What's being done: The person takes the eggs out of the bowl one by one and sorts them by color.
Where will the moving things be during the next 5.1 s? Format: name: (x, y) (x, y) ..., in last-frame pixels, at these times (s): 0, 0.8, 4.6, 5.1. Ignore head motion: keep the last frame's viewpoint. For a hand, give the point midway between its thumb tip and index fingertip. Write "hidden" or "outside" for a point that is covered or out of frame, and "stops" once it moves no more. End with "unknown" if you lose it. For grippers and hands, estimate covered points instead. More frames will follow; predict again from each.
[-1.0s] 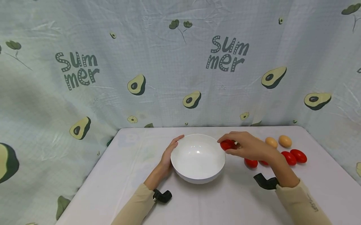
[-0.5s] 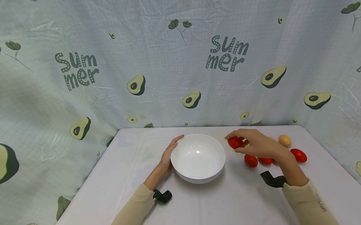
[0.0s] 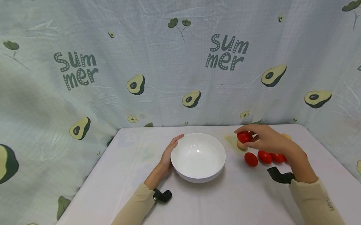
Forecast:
red egg: (244, 137) (268, 134) hidden (310, 153)
right hand: (237, 141) (260, 137) unknown

